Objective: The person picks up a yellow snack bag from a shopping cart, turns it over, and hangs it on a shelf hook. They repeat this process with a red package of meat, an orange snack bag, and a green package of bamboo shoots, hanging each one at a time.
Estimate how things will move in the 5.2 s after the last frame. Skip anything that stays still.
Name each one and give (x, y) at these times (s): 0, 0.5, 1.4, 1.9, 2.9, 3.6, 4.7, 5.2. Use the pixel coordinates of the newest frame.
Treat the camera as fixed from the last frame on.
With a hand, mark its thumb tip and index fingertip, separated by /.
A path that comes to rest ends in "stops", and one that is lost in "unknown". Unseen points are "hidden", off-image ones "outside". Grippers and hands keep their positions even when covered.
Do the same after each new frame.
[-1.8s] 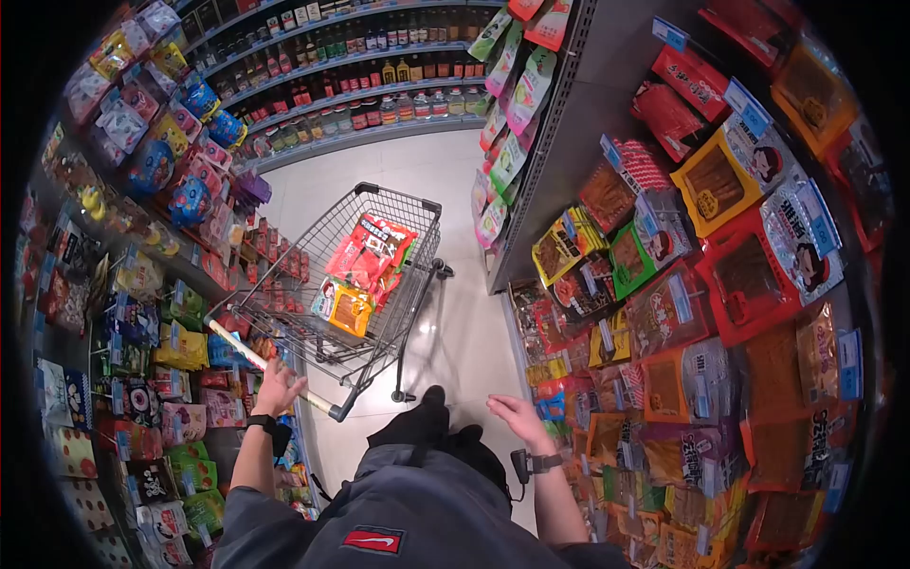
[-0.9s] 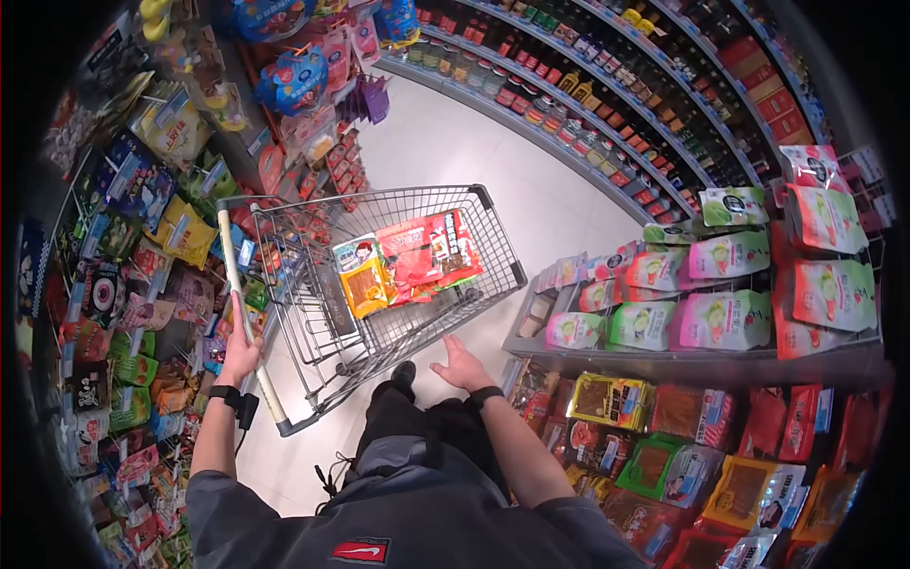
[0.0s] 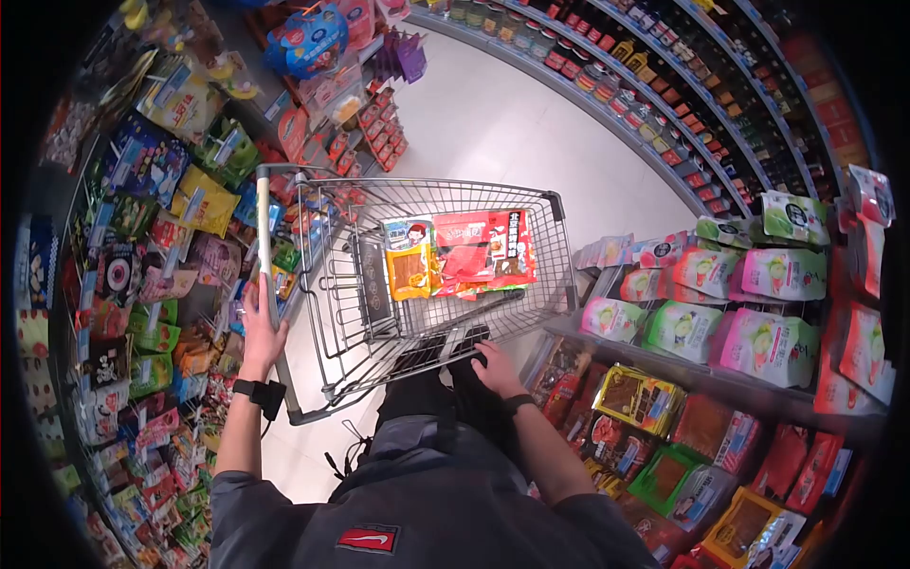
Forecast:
metal shopping cart: (412, 282) (419, 283) (510, 274) stops
yellow snack bag with silver top: (409, 259) (409, 259) (418, 271) (497, 321) (599, 541) (630, 529) (650, 530) (654, 505)
left hand: (282, 321)/(261, 276) (426, 322)/(411, 299) (418, 308)/(405, 305) (483, 327)/(490, 320) (597, 561)/(607, 546) (628, 542)/(636, 533) (627, 538)/(657, 530) (637, 531)/(648, 511)
right hand: (472, 364)/(478, 347) (472, 342)/(478, 337) (429, 292)/(429, 295) (531, 353)/(518, 340) outside (606, 563)/(618, 549) (625, 555)/(629, 544) (627, 559)/(638, 546)

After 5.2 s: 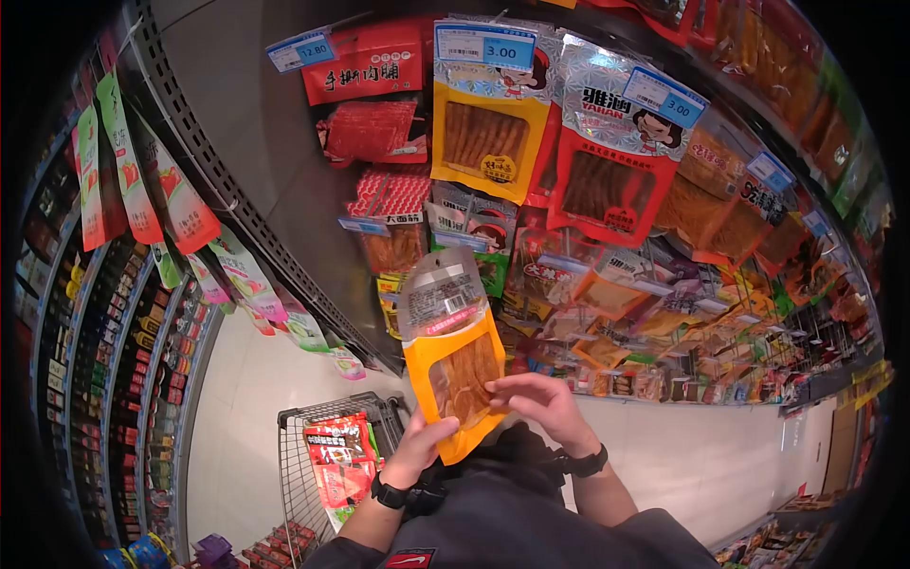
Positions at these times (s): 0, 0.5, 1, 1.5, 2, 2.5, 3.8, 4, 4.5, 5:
yellow snack bag with silver top: (451, 354) (455, 344) (453, 346) (482, 322) (455, 328) (423, 334) (467, 370) (468, 371) (468, 355) (480, 380)
left hand: (455, 423)/(451, 375) (440, 400)/(442, 363) (442, 399)/(438, 366) (435, 383)/(407, 355) (483, 413)/(460, 362) (445, 408)/(441, 378) (445, 398)/(446, 384) (445, 394)/(446, 380) (437, 384)/(428, 357) (406, 376)/(434, 367)
right hand: (513, 401)/(499, 379) (515, 386)/(504, 357) (488, 399)/(480, 382) (500, 376)/(496, 367) (485, 403)/(481, 359) (504, 376)/(504, 349) (507, 387)/(499, 377) (508, 384)/(499, 374) (518, 372)/(522, 335) (546, 360)/(518, 359)

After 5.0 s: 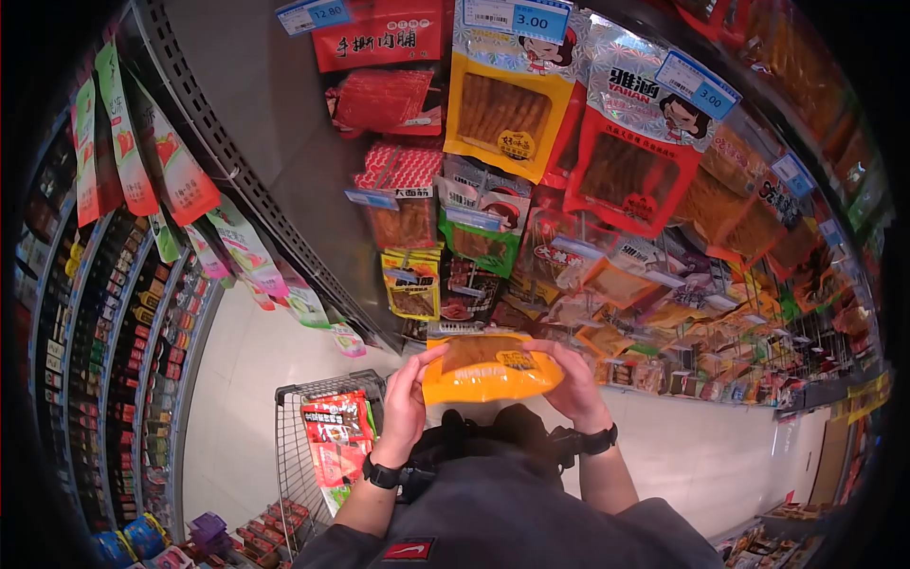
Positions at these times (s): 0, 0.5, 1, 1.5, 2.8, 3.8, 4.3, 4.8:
yellow snack bag with silver top: (488, 364) (495, 368) (480, 341) (495, 319) outside outside hidden outside
left hand: (411, 357)/(440, 348) (423, 357)/(450, 359) (451, 385)/(450, 368) (456, 372)/(446, 358) outside unknown
right hand: (557, 347)/(527, 344) (568, 340)/(525, 356) (515, 371)/(511, 337) (510, 357)/(507, 346) unknown

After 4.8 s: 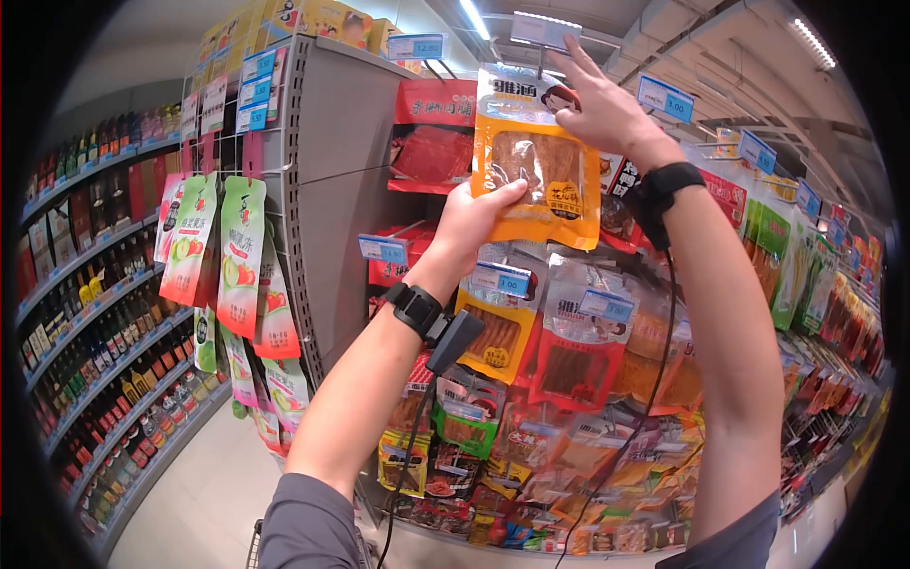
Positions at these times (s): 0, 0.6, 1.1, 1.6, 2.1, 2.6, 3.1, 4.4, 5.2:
yellow snack bag with silver top: (536, 156) (528, 161) (519, 219) stops
red package of dried meat: outside outside outside outside outside outside outside outside (475, 534)
left hand: (520, 180)/(520, 177) (501, 211)/(496, 210) (432, 384)/(418, 370) outside outside outside outside outside (500, 562)/(486, 552)
right hand: (560, 109)/(555, 55) (555, 211)/(584, 171) (541, 446)/(541, 426) (541, 532)/(534, 531) outside outside outside outside (529, 548)/(514, 548)

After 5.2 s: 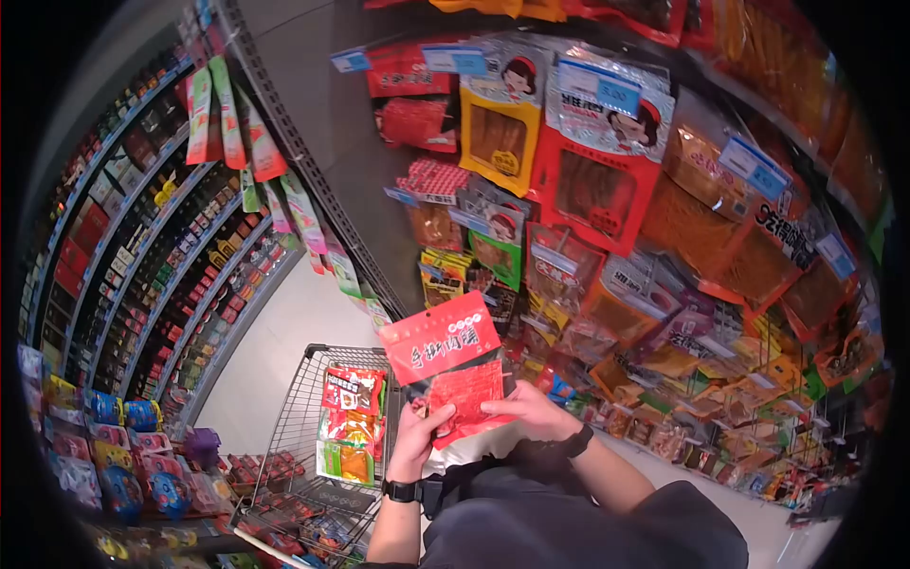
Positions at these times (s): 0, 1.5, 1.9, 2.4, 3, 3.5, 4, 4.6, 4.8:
red package of dried meat: (449, 370) (465, 281) (412, 273) (431, 295) (445, 287) (418, 278) (431, 293) (429, 326) (422, 341)
left hand: (451, 409)/(445, 394) (416, 320)/(411, 289) (405, 336)/(419, 305) (390, 320)/(407, 311) (392, 320)/(384, 298) (396, 335)/(401, 299) (388, 315)/(393, 304) (393, 321)/(394, 307) (389, 326)/(391, 308)
right hand: (486, 405)/(473, 399) (451, 324)/(455, 310) (415, 337)/(421, 317) (427, 337)/(435, 320) (436, 331)/(440, 316) (415, 339)/(424, 306) (444, 327)/(452, 308) (442, 331)/(445, 316) (439, 337)/(441, 321)

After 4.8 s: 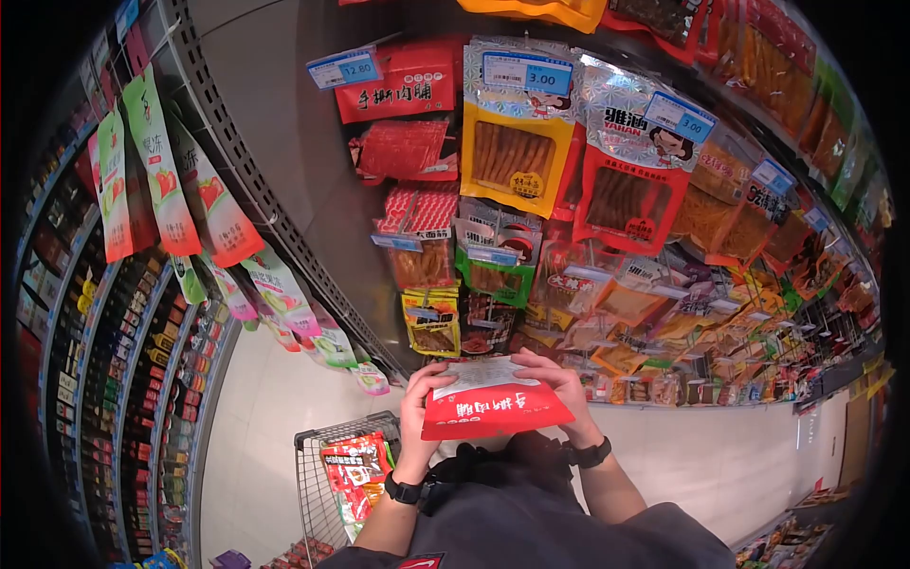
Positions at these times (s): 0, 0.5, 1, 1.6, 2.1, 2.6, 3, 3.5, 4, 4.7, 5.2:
red package of dried meat: (493, 400) (492, 351) (493, 372) (490, 368) (479, 334) (441, 203) outside outside outside outside outside
left hand: (461, 400)/(455, 381) (454, 381)/(447, 364) (424, 372)/(456, 369) (418, 369)/(452, 371) (456, 386)/(425, 343) (419, 277)/(398, 236) (321, 56)/(319, 33) outside outside outside outside
right hand: (522, 392)/(516, 374) (535, 374)/(529, 353) (553, 357)/(532, 350) (547, 363)/(527, 355) (529, 363)/(521, 348) (515, 260)/(505, 237) unknown

